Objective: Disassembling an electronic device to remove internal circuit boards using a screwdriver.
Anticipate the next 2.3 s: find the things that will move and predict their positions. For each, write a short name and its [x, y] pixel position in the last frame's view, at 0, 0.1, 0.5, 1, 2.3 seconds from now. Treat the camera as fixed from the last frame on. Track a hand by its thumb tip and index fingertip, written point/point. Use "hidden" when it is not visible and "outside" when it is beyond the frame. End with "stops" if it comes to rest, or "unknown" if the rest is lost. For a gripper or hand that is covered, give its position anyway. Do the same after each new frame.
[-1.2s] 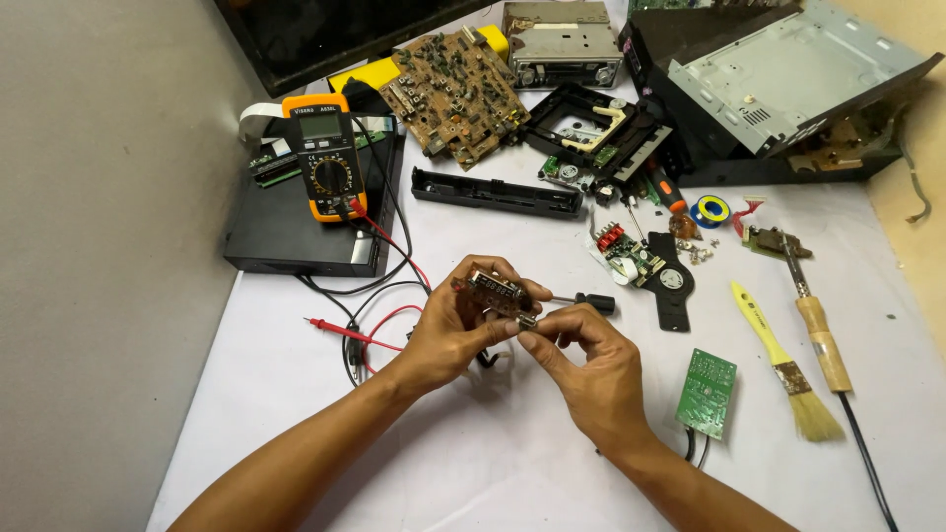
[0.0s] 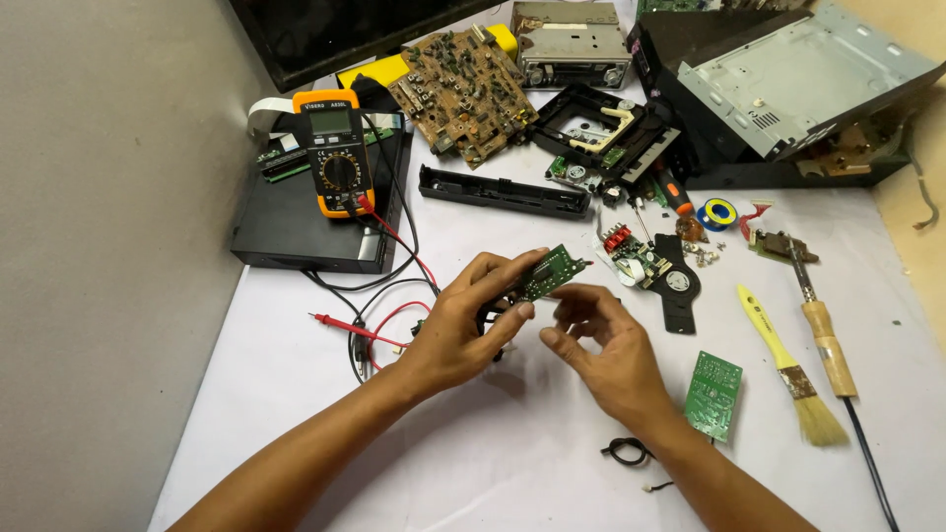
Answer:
small narrow green and brown circuit board with wires: [544, 276] [551, 284] [558, 296] [557, 296] [557, 288]
left hand: [524, 304]/[536, 251] [532, 315]/[540, 256] [530, 320]/[516, 265] [529, 319]/[511, 264] [519, 307]/[518, 260]
right hand: [540, 336]/[558, 290] [568, 322]/[590, 265] [598, 307]/[602, 281] [602, 308]/[605, 289] [608, 305]/[607, 299]

